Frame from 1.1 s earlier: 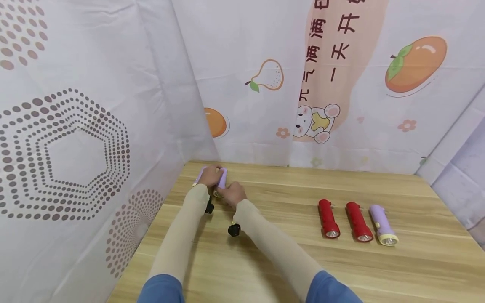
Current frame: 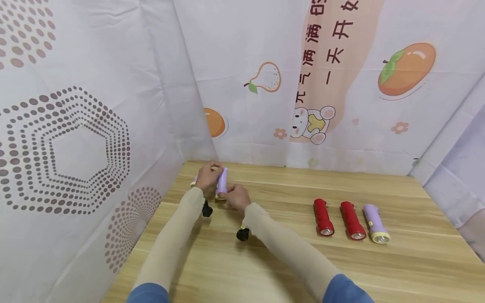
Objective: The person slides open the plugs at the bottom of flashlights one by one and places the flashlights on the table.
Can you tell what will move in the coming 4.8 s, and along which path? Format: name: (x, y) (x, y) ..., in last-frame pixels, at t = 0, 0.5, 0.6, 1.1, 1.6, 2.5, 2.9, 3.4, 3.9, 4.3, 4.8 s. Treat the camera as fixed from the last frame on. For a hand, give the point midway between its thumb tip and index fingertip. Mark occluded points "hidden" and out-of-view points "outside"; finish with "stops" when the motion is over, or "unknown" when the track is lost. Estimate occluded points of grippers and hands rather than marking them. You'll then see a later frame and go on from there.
purple flashlight with yellow rim: (222, 183) (227, 189) (229, 190) (243, 197) (254, 208) (273, 228) (274, 230) (275, 235) (277, 237) stops
left hand: (220, 169) (226, 174) (227, 175) (240, 182) (253, 193) (272, 214) (274, 217) (277, 220) (279, 228) (279, 236) (278, 231)
right hand: (219, 196) (224, 202) (227, 203) (242, 212) (255, 225) (272, 245) stops

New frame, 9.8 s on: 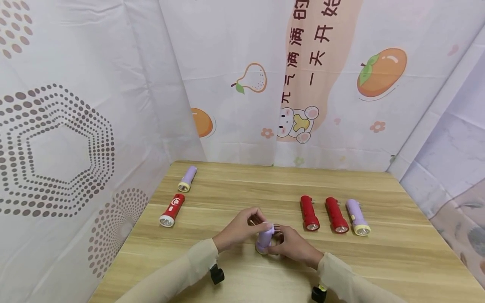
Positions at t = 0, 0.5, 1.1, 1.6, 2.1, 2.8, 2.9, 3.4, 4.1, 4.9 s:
purple flashlight with yellow rim: (264, 238) (264, 239) (264, 237) (268, 232) (276, 223) (282, 212) (283, 212) (284, 209) stops
left hand: (267, 229) (265, 232) (264, 229) (266, 216) (273, 204) (278, 196) (279, 196) (282, 195) (281, 199) (272, 196)
right hand: (261, 244) (262, 246) (262, 248) (266, 245) (274, 235) (281, 224) (282, 223) (283, 221) (284, 221) (285, 216)

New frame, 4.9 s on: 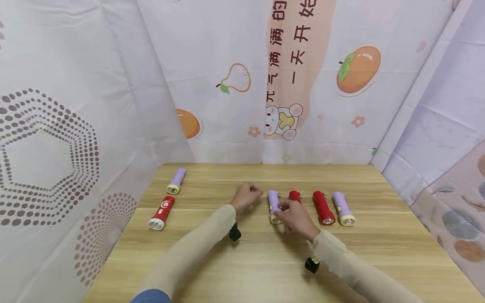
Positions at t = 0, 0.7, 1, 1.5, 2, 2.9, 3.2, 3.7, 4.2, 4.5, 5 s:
left hand: (261, 193) (245, 197) (232, 195) (213, 190) (192, 185) (156, 195) (152, 199) (156, 199) (159, 201) stops
right hand: (274, 212) (262, 207) (250, 210) (230, 212) (212, 217) (179, 229) (171, 231) (159, 232) (155, 226) stops

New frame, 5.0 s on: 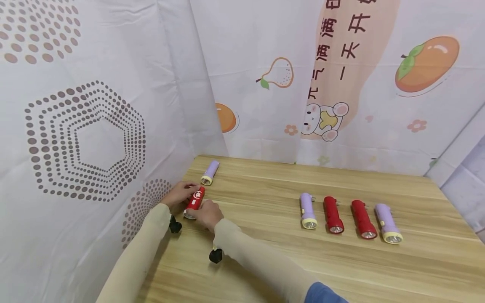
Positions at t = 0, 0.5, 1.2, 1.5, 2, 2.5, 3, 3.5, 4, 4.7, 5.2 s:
red flashlight with white logo: (195, 202) (195, 202) (207, 200) (214, 201) (229, 204) (244, 209) (256, 215) (263, 220) (267, 222) (269, 221) (271, 223)
left hand: (196, 188) (193, 187) (204, 185) (211, 186) (225, 189) (241, 193) (253, 198) (261, 205) (264, 205) (266, 206) (269, 210)
right hand: (188, 216) (189, 217) (203, 215) (211, 215) (227, 219) (243, 225) (255, 231) (263, 237) (266, 239) (269, 237) (270, 237)

